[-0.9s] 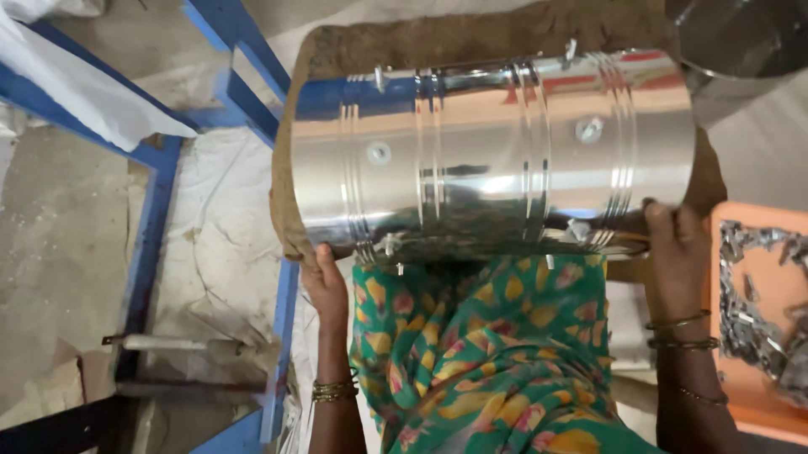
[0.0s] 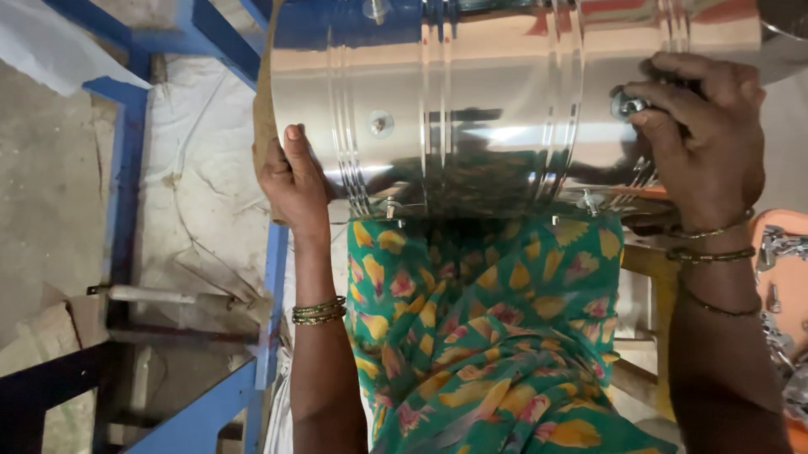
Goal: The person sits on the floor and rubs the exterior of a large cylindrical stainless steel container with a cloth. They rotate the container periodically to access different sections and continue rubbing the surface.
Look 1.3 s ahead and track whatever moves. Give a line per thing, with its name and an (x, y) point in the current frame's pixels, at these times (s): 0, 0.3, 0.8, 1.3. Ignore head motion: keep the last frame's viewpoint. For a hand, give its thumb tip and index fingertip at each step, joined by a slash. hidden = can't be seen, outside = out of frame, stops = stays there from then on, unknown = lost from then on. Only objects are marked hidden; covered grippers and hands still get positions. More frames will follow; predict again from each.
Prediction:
large stainless steel cylinder: (505, 101) (505, 103) (513, 107) (523, 103)
small metal nut fitting: (631, 105) (638, 113) (637, 115) (662, 102)
left hand: (290, 129)/(301, 132) (288, 132)/(302, 140) (293, 140)/(311, 152) (320, 193)/(330, 182)
right hand: (635, 118)/(637, 100) (628, 122)/(636, 106) (628, 120)/(638, 106) (640, 160)/(659, 113)

